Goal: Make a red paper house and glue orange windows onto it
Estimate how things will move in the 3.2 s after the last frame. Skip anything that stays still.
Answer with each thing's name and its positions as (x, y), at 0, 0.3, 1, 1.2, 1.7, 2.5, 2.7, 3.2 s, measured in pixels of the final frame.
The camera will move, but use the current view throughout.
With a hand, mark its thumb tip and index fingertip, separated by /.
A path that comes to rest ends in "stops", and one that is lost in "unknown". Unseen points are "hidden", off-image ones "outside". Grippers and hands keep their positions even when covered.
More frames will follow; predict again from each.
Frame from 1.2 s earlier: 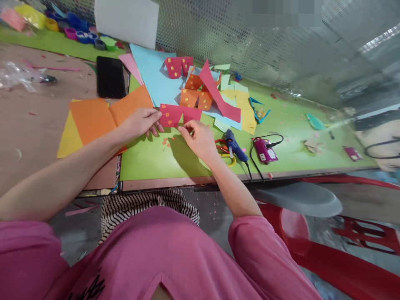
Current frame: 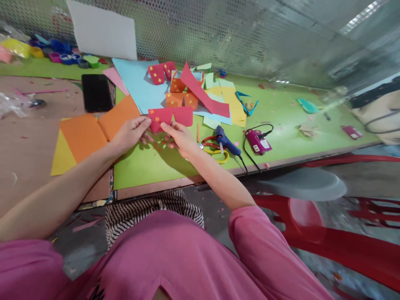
red paper house strip with orange windows: (171, 118) (163, 120) (131, 126) (133, 126) (133, 119) (148, 123) (145, 125) (145, 126)
left hand: (153, 120)/(154, 127) (142, 119)/(142, 129) (104, 124)/(103, 131) (104, 126)/(104, 132) (93, 129)/(91, 131) (69, 128)/(67, 123) (73, 117)/(66, 123) (120, 107)/(117, 109)
right hand: (155, 122)/(162, 127) (172, 138)/(171, 139) (186, 129)/(191, 138) (168, 127)/(170, 129) (150, 116)/(149, 116) (163, 118)/(163, 119) (165, 118)/(161, 111) (207, 152)/(207, 156)

